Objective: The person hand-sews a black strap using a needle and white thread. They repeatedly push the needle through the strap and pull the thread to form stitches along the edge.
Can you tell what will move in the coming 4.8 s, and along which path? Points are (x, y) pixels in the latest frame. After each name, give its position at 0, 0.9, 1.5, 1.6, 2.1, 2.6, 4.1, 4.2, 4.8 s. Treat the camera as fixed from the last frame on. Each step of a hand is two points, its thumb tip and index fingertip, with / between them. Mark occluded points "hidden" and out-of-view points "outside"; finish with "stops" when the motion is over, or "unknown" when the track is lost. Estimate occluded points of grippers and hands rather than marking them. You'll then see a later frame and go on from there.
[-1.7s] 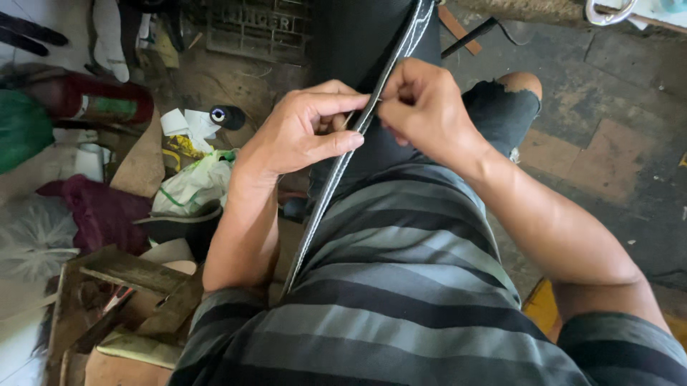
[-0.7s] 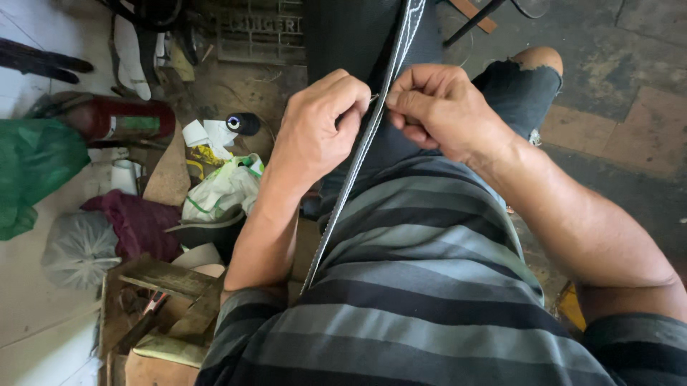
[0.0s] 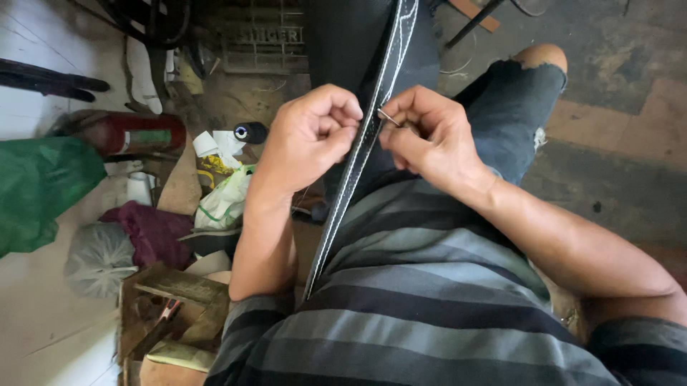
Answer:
black strap with white stitching: (363, 143) (357, 148) (359, 149) (357, 149) (359, 150) (345, 152) (355, 144) (360, 145) (352, 147)
sewing needle with small handle: (389, 118) (383, 111) (380, 108) (381, 107) (382, 109) (368, 106) (372, 99) (378, 96) (388, 136)
white thread: (365, 118) (353, 127) (353, 127) (353, 127) (353, 127) (353, 127) (352, 109) (356, 111) (345, 123)
left hand: (352, 133)/(360, 114) (360, 150)/(363, 108) (362, 150)/(366, 109) (359, 150)/(364, 107) (358, 150)/(362, 109) (352, 145)/(357, 108) (336, 119)/(346, 108) (354, 118)/(349, 101) (330, 138)/(340, 107)
right hand: (386, 137)/(381, 119) (389, 115)/(378, 114) (392, 116)/(387, 119) (392, 114)/(383, 114) (381, 113)/(382, 115) (372, 108)/(375, 109) (376, 105)/(379, 107) (382, 103)/(382, 92) (394, 149)/(386, 133)

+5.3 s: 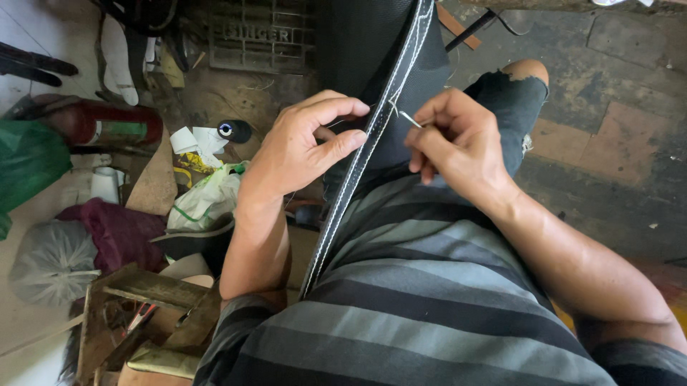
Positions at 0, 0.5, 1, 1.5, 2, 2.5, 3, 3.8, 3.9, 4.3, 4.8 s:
black strap with white stitching: (369, 143) (369, 145) (368, 144) (365, 145) (359, 145) (364, 143) (374, 130) (373, 133) (376, 132) (371, 130) (371, 127)
sewing needle with small handle: (411, 120) (405, 116) (395, 112) (387, 106) (385, 104) (386, 103) (408, 63) (403, 62) (406, 63) (401, 63) (401, 59)
white thread: (394, 105) (392, 109) (389, 107) (382, 104) (379, 102) (354, 96) (401, 63) (395, 68) (394, 68) (393, 50) (401, 55)
left hand: (363, 137)/(365, 110) (360, 150)/(368, 110) (360, 152)/(365, 108) (365, 153)/(373, 108) (363, 140)/(373, 107) (346, 104)/(346, 58) (390, 62)/(396, 66) (389, 76)/(388, 84) (385, 77)/(385, 81) (382, 49)/(389, 48) (370, 65)/(383, 77)
right hand: (418, 132)/(416, 122) (403, 121)/(402, 114) (399, 120)/(397, 115) (391, 114)/(400, 108) (392, 112)/(397, 109) (394, 112)/(394, 97) (417, 74)/(417, 57) (410, 60)/(416, 71) (408, 66)/(418, 77) (404, 70)/(409, 72) (400, 63)/(407, 72)

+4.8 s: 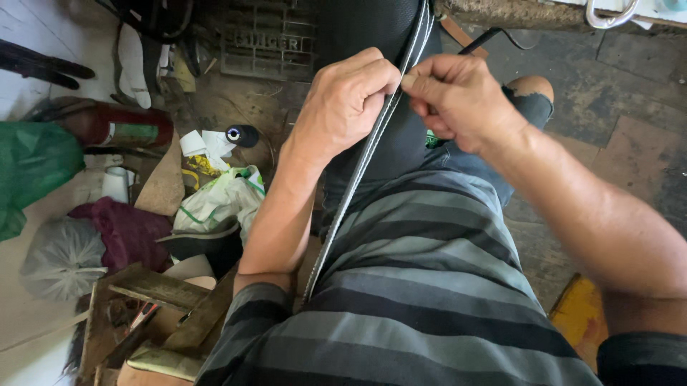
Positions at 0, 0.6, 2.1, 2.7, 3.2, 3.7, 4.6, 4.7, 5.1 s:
sewing needle with small handle: (403, 76) (418, 87) (408, 87) (401, 84) (391, 85) (406, 86) (395, 82) stops
white thread: (400, 75) (404, 85) (402, 84) (397, 84) (384, 87) (369, 92) (383, 81) (390, 78) (395, 82)
left hand: (371, 83)/(383, 95) (378, 95)/(389, 95) (381, 132)/(389, 90) (383, 135)/(387, 91) (382, 134)/(385, 93) (347, 105)/(353, 108) (378, 83)/(387, 75) (378, 77)/(383, 80) (366, 92)/(380, 104)
right hand: (402, 80)/(409, 89) (411, 94)/(418, 91) (423, 96)/(405, 96) (416, 86)/(409, 86) (406, 91)/(421, 95) (413, 96)/(417, 85) (402, 88)/(409, 94) (402, 87)/(409, 90) (398, 84)/(404, 94)

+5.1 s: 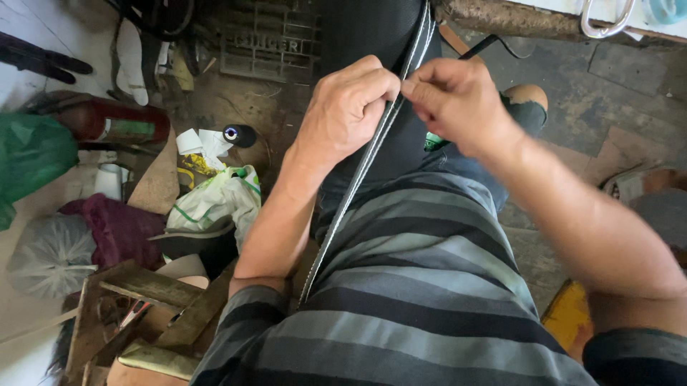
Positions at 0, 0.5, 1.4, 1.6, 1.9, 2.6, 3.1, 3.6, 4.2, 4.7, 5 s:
black strap with white stitching: (375, 142) (366, 143) (373, 146) (373, 146) (371, 147) (371, 147) (370, 148) (369, 148) stops
sewing needle with small handle: (404, 79) (403, 108) (410, 122) (434, 111) (427, 83) (416, 81) (411, 89) (409, 88) (394, 83) (406, 88) (406, 87)
white thread: (400, 80) (399, 76) (370, 89) (372, 86) (412, 82) (410, 88) (408, 83) (408, 79) (388, 81) (366, 88) (381, 88)
left hand: (371, 90)/(385, 101) (385, 90)/(395, 74) (344, 94)/(340, 84) (345, 92)/(346, 77) (384, 117)/(385, 97) (380, 126)/(381, 95) (381, 128)/(387, 93) (382, 130)/(391, 91) (378, 126)/(386, 93) (333, 98)/(342, 107) (359, 82)/(368, 52)
right hand: (402, 83)/(408, 94) (405, 124)/(406, 127) (400, 127)/(415, 117) (443, 116)/(436, 118) (438, 90)/(435, 92) (424, 88)/(422, 91) (427, 93)/(417, 100) (425, 93)/(417, 97) (406, 92)/(421, 96) (424, 95)/(423, 85) (422, 95)/(420, 80)

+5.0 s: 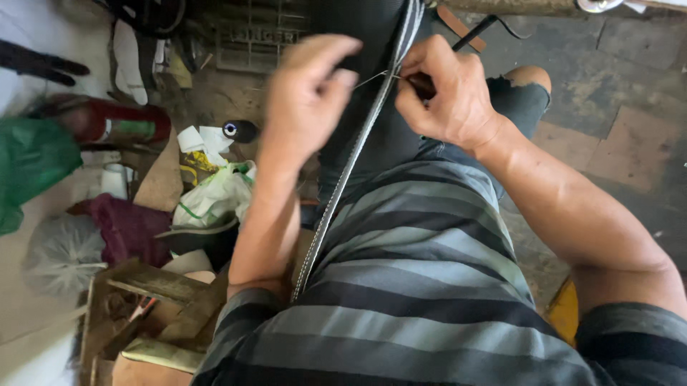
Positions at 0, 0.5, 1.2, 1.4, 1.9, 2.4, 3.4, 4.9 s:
sewing needle with small handle: (396, 76) (392, 75) (385, 72) (390, 72) (409, 89) (400, 86) (407, 84) (389, 74)
white thread: (370, 78) (366, 86) (376, 73) (381, 77) (398, 76) (397, 78) (398, 74) (388, 68)
left hand: (348, 73)/(354, 41) (354, 97)/(360, 101) (352, 87)/(364, 97) (365, 85)/(377, 83) (367, 102)/(381, 87) (378, 118)/(380, 82) (372, 112)/(381, 82) (376, 116)/(380, 79)
right hand: (414, 84)/(410, 68) (398, 75)/(404, 78) (391, 77)/(397, 88) (395, 79)/(397, 77) (406, 102)/(408, 90) (407, 92)/(399, 89) (409, 92)/(409, 86) (390, 77)/(396, 81)

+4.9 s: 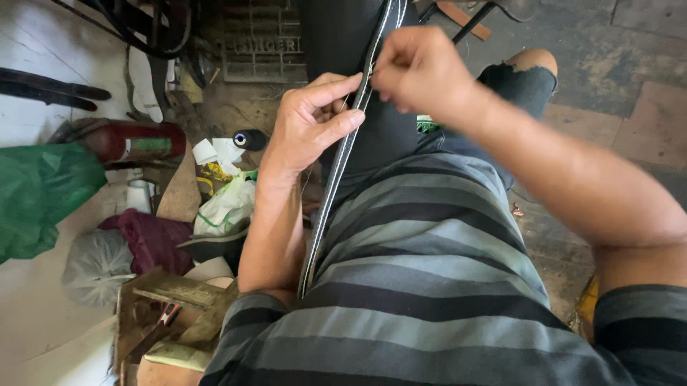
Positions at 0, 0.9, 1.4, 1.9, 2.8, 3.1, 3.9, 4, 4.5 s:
sewing needle with small handle: (372, 73) (372, 76) (372, 74) (376, 109) (380, 87) stops
white thread: (371, 68) (355, 80) (359, 76) (366, 83) (376, 78) (374, 71) (376, 72) (375, 72) (310, 180)
left hand: (361, 115)/(363, 79) (341, 88)/(345, 77) (331, 99)/(343, 107) (355, 95)/(355, 91) (360, 117)/(365, 84) (354, 116)/(359, 84) (355, 115)/(361, 83) (356, 116)/(362, 84) (352, 117)/(354, 89)
right hand: (375, 76)/(380, 79) (380, 79)/(385, 89) (376, 80)/(383, 89) (379, 115)/(376, 106) (394, 93)/(379, 96) (385, 89)/(381, 87) (380, 89)/(381, 87) (380, 88)/(382, 88) (377, 86)/(376, 84)

